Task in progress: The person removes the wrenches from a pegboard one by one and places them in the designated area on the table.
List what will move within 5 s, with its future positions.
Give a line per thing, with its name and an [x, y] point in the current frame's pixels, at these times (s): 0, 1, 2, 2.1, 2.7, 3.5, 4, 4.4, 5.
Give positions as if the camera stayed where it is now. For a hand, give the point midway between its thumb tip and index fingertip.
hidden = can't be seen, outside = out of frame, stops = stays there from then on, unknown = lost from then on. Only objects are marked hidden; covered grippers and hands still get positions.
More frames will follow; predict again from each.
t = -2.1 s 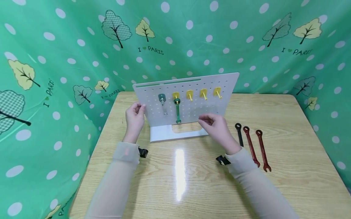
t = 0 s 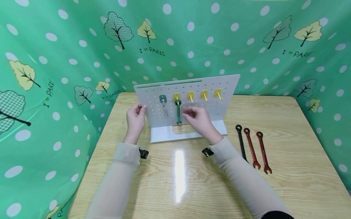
green combination wrench: [178, 113] [179, 113] [180, 116] [179, 116] [181, 119] [180, 122] stops
right hand: [181, 113] [177, 112] [177, 114] [177, 114] [178, 116] [177, 121] stops

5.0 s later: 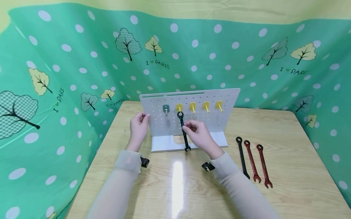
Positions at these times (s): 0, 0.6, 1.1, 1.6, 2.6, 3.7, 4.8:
green combination wrench: [184, 131] [184, 132] [184, 131] [184, 131] [189, 134] [200, 137] [218, 139]
right hand: [181, 128] [181, 127] [181, 127] [181, 128] [187, 131] [198, 134] [217, 135]

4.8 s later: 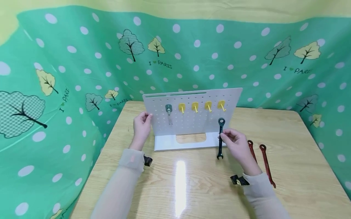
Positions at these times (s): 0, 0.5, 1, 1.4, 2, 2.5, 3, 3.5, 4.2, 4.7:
green combination wrench: [220, 139] [229, 141] [238, 144] [246, 148] [260, 154] [269, 158] [277, 162] [282, 167] [281, 169] [280, 170]
right hand: [220, 135] [229, 136] [238, 140] [246, 142] [261, 148] [270, 152] [278, 156] [282, 160] stops

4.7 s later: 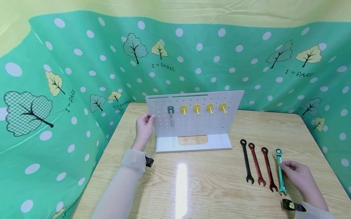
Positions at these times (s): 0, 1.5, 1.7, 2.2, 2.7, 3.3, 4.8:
right hand: [281, 164] [280, 169] [280, 170] [279, 170] [279, 170] [282, 170] [229, 145]

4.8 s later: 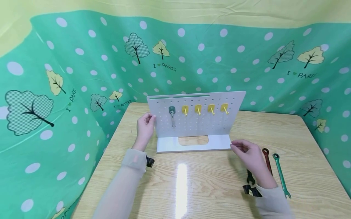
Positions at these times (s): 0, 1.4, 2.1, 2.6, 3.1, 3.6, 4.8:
right hand: [231, 145] [191, 133] [181, 128] [175, 125] [172, 122] [169, 120] [169, 122]

